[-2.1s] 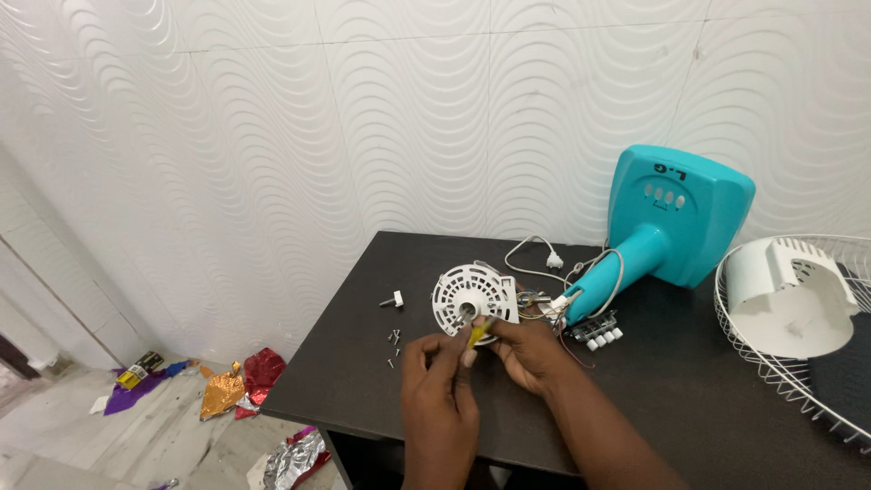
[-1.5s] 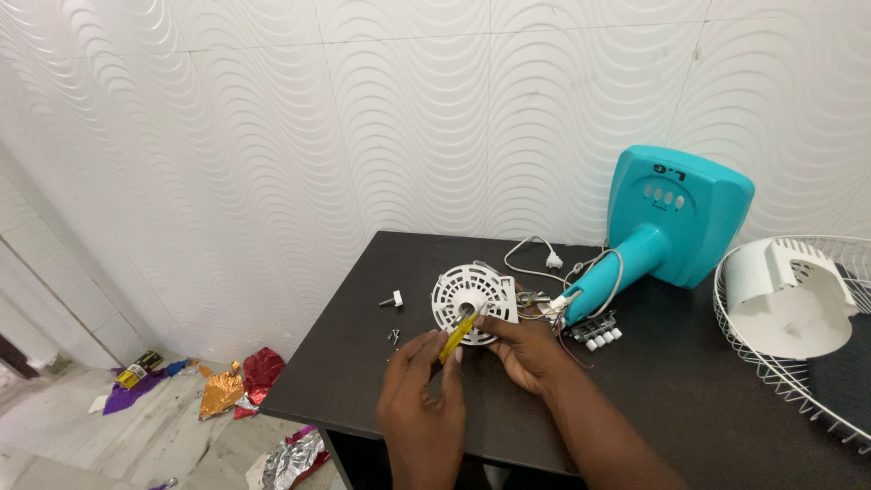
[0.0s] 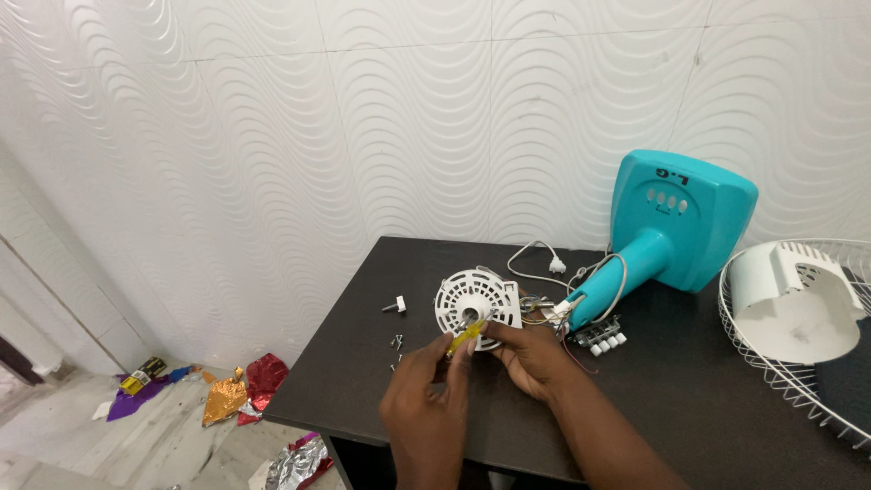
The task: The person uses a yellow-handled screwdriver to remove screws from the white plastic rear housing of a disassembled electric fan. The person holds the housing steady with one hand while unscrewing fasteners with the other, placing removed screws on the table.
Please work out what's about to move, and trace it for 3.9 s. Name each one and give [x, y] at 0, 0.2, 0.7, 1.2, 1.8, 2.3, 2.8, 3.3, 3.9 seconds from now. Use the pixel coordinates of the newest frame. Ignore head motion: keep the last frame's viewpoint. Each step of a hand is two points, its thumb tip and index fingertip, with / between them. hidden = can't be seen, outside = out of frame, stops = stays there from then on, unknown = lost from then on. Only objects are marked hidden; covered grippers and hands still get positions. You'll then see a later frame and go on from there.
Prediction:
yellow-handled screwdriver: [468, 335] [470, 334] [470, 335] [474, 336] [481, 333] stops
left hand: [465, 352]/[450, 339] [467, 348]/[453, 336] [473, 351]/[454, 335] [472, 358]/[461, 342] [469, 369]/[476, 326] [463, 374]/[471, 323] [484, 350]/[480, 323] [468, 347]/[467, 328] [483, 346]/[480, 333]

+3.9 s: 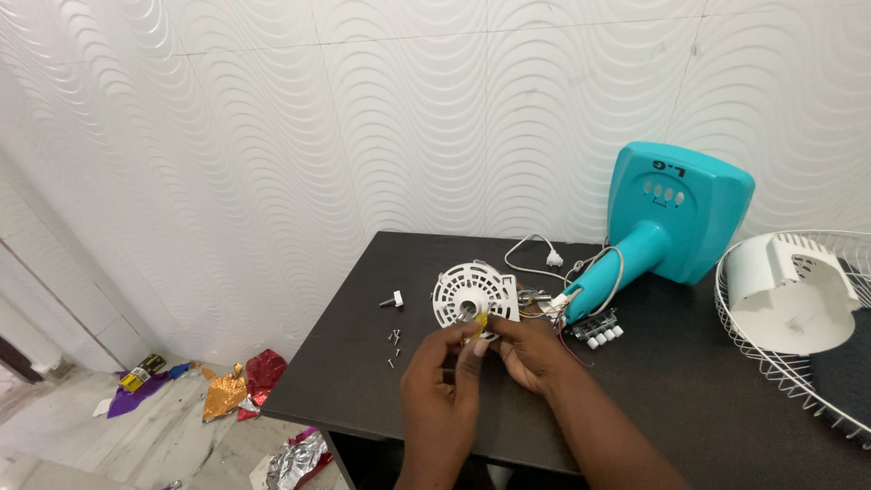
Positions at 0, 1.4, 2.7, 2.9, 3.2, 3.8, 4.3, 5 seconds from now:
yellow-handled screwdriver: [480, 323] [482, 318] [475, 326] [471, 327] [472, 326] [480, 317] [464, 322] [372, 362]
left hand: [481, 340]/[478, 327] [463, 370]/[478, 321] [473, 349]/[466, 316] [472, 341]/[455, 325] [479, 341]/[461, 325] [456, 355]/[470, 321] [458, 333]/[447, 322] [337, 318]/[348, 317]

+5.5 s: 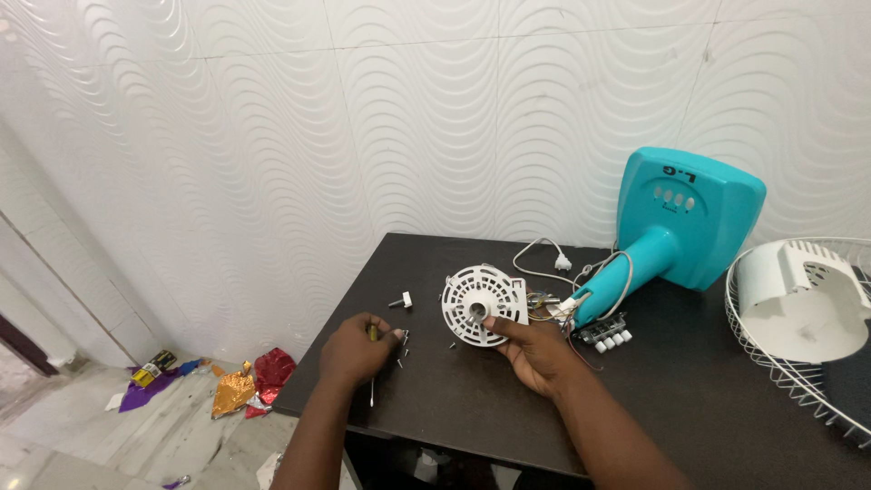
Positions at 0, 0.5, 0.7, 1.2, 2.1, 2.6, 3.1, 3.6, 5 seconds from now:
yellow-handled screwdriver: [373, 357] [374, 388] [374, 393] [374, 394] hidden hidden hidden hidden hidden
left hand: [401, 335]/[384, 335] [401, 335]/[387, 338] [402, 335]/[394, 328] [408, 338]/[395, 342] [454, 322]/[444, 297] [450, 313]/[441, 297] [451, 311]/[447, 299] [450, 311]/[447, 296] [466, 316]/[456, 312]

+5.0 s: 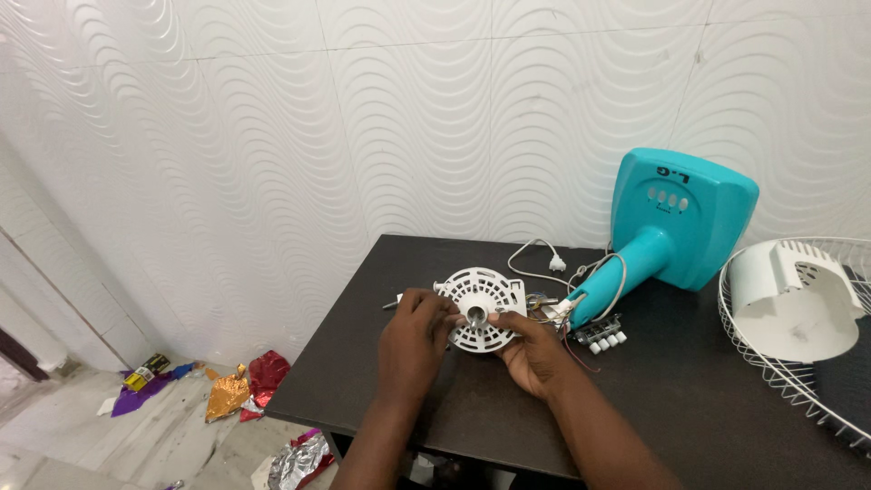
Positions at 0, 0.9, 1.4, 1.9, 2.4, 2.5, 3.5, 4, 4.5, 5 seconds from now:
yellow-handled screwdriver: hidden hidden hidden hidden hidden hidden hidden [407, 342] [394, 321] [423, 325]
left hand: [461, 316]/[451, 312] [450, 320]/[459, 302] [456, 315]/[450, 309] [454, 319]/[455, 303] [456, 324]/[458, 308] [461, 321]/[454, 301] [451, 324]/[459, 306] [402, 333]/[374, 289] [383, 317]/[373, 317] [419, 326]/[415, 319]

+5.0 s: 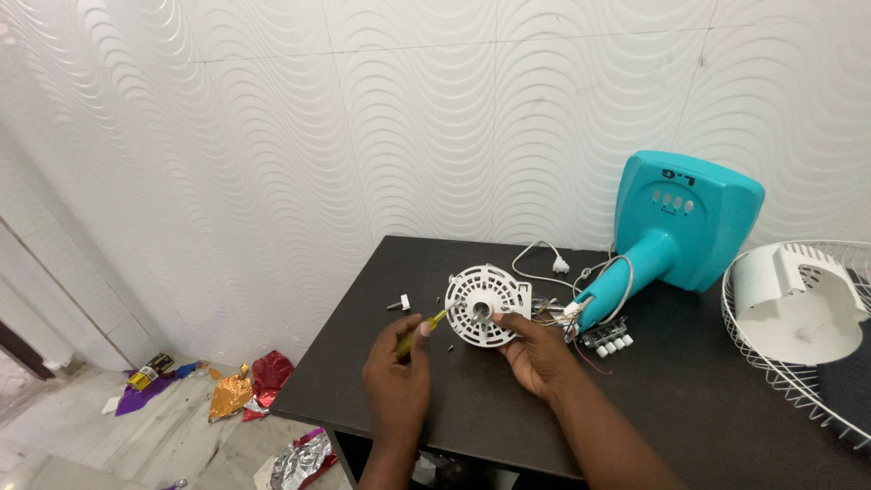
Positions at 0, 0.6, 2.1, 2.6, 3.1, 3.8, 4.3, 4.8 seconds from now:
left hand: [424, 328]/[419, 321] [419, 331]/[415, 324] [440, 342]/[434, 337] [441, 348]/[422, 334] [438, 349]/[422, 339] [431, 345]/[418, 332] [410, 342]/[396, 309] [410, 345]/[408, 325]

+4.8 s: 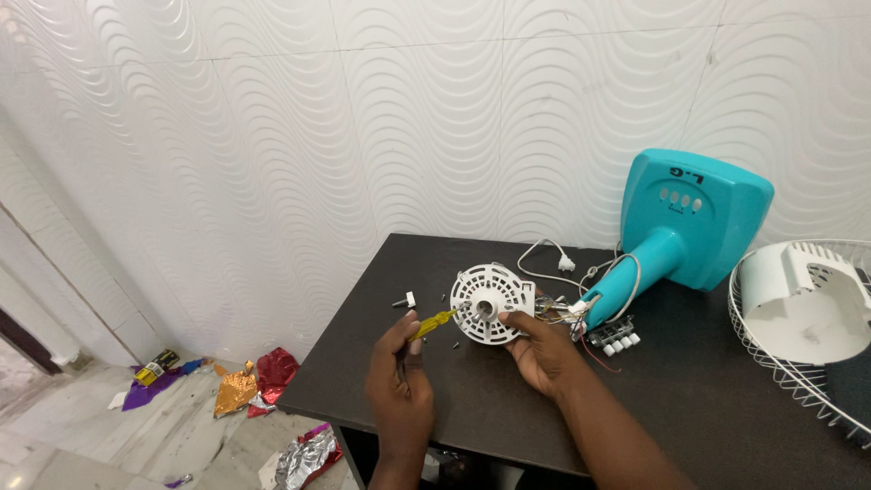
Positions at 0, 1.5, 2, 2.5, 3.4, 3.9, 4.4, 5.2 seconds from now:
left hand: [416, 342]/[415, 322] [430, 343]/[421, 325] [413, 339]/[402, 307] [422, 342]/[410, 315] [416, 342]/[402, 321] [423, 339]/[414, 315] [418, 336]/[412, 331] [417, 337]/[406, 332]

